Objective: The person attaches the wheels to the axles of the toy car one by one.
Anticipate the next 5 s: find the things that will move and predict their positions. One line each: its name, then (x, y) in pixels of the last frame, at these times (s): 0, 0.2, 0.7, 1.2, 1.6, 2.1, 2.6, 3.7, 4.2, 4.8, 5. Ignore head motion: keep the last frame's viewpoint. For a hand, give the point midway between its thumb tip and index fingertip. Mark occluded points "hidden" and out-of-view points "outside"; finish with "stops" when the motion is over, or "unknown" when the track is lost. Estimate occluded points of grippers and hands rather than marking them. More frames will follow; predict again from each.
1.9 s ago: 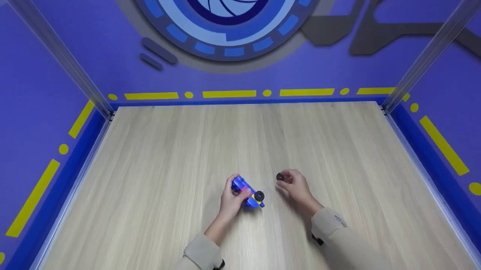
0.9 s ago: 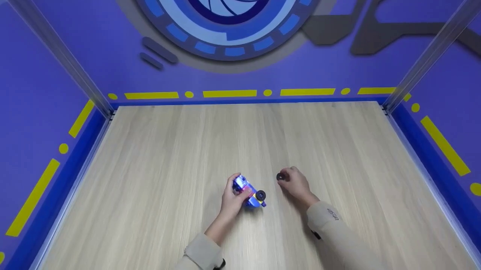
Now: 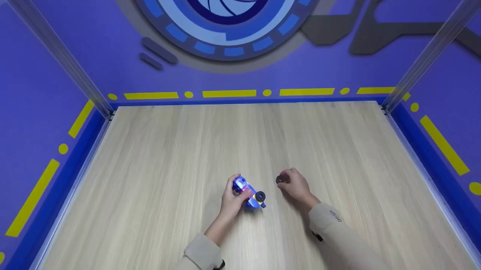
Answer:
blue and pink toy block car: (249, 193) (249, 193) (249, 193) (250, 194) (250, 194) (251, 194) (254, 196) (258, 200) stops
small black toy wheel: (280, 179) (279, 182) (277, 183) (271, 180) (266, 182) (263, 183) (260, 183) (257, 185) stops
left hand: (247, 184) (247, 184) (249, 185) (249, 185) (249, 185) (251, 185) (254, 186) (260, 190) stops
right hand: (282, 183) (281, 185) (279, 186) (273, 184) (268, 186) (265, 187) (262, 187) (260, 189) stops

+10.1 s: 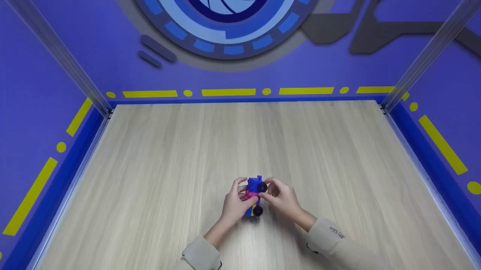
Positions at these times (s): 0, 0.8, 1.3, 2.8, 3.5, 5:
blue and pink toy block car: (254, 196) (251, 193) (253, 197) (263, 177) (268, 169) (268, 169)
left hand: (255, 189) (256, 192) (259, 198) (260, 178) (264, 169) (264, 169)
right hand: (264, 191) (264, 189) (263, 194) (277, 178) (282, 170) (281, 170)

